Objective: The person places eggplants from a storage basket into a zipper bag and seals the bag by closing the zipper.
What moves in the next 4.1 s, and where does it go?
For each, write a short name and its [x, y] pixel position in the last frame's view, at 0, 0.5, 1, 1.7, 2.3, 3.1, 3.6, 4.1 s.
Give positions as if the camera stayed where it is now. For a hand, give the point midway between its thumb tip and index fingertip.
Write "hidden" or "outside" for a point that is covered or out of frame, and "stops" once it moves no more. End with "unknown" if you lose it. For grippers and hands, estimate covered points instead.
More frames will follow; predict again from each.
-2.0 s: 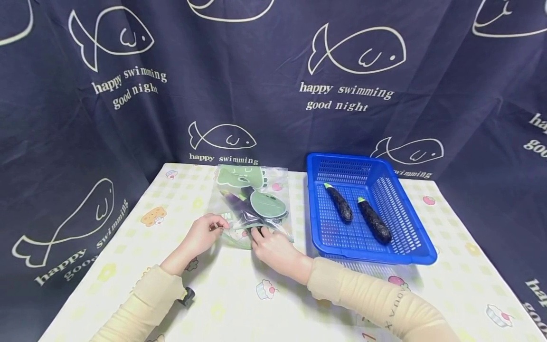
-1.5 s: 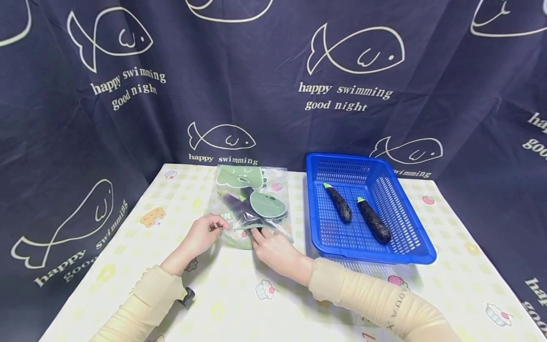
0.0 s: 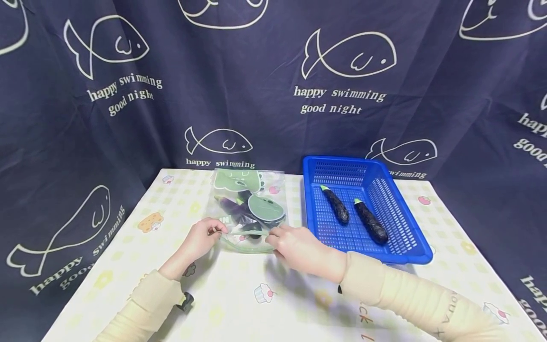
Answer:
right hand: [277, 248] [295, 225] [310, 202] [318, 189] [327, 184] [333, 188] [337, 192] [340, 196]

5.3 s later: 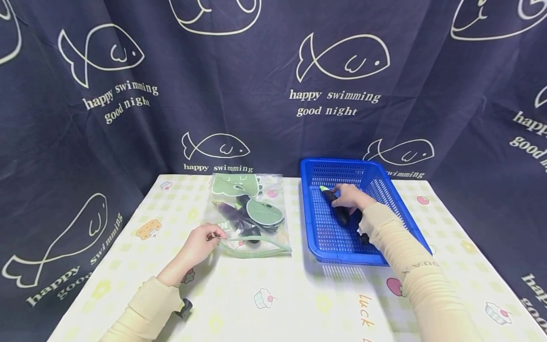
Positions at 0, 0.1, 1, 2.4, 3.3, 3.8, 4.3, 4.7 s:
slim dark eggplant with green stem: [336, 206] [336, 205] [337, 202] [331, 199] [321, 209] [311, 221] [300, 229] [291, 235]
right hand: [338, 199] [338, 198] [339, 195] [333, 191] [322, 202] [310, 212] [298, 220] [291, 228]

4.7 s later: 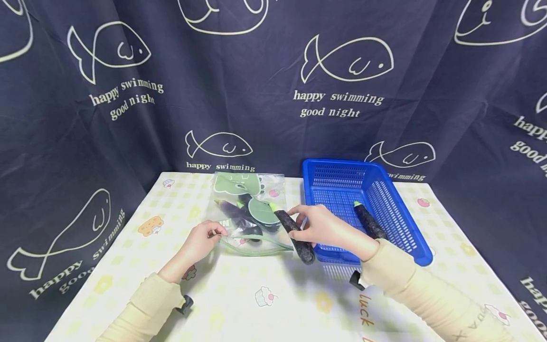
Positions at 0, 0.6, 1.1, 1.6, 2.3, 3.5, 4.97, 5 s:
slim dark eggplant with green stem: [294, 234] [287, 245] [281, 259] [276, 265] [268, 263] [258, 255] stops
right hand: [293, 227] [286, 240] [281, 254] [275, 260] [268, 259] [260, 256] [264, 264] [264, 264]

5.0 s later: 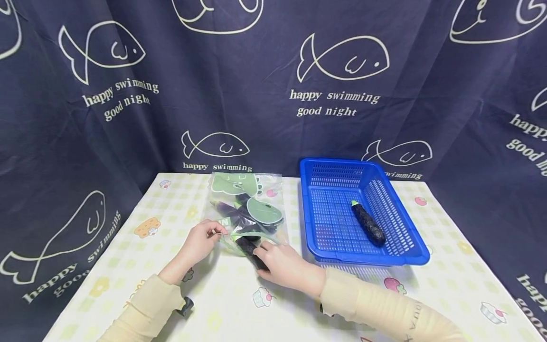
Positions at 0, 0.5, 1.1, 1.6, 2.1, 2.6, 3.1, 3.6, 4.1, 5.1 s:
slim dark eggplant with green stem: [254, 253] [254, 254] [254, 254] [253, 252] [249, 248] [245, 242] [242, 239] [241, 236] [240, 235] [236, 229]
right hand: [262, 265] [266, 271] [267, 270] [265, 268] [261, 262] [257, 256] [252, 253] [249, 251] [247, 248] [245, 241]

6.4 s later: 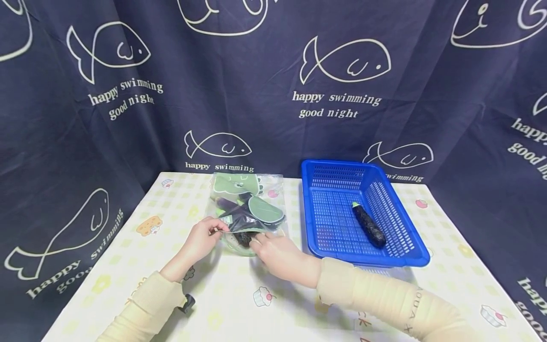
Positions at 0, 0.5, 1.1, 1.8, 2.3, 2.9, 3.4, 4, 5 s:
right hand: [263, 253] [280, 239] [305, 220] [330, 204] [345, 198] [353, 202] [362, 211] [368, 216] [364, 213]

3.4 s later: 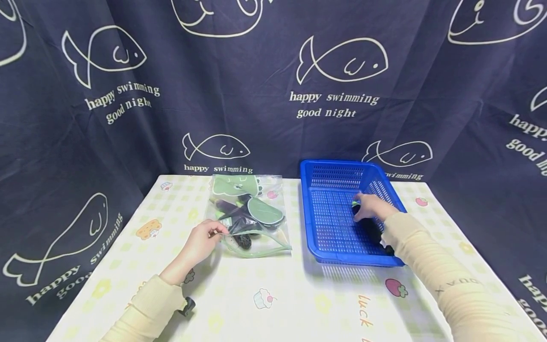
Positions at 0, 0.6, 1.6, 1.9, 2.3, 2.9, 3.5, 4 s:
thick dark eggplant with green stem: [369, 225] [369, 225] [367, 223] [362, 220] [360, 217] [358, 213] [352, 210] [343, 210]
right hand: [362, 210] [368, 215] [364, 212] [360, 210] [356, 206] [356, 203] [350, 199] [343, 198]

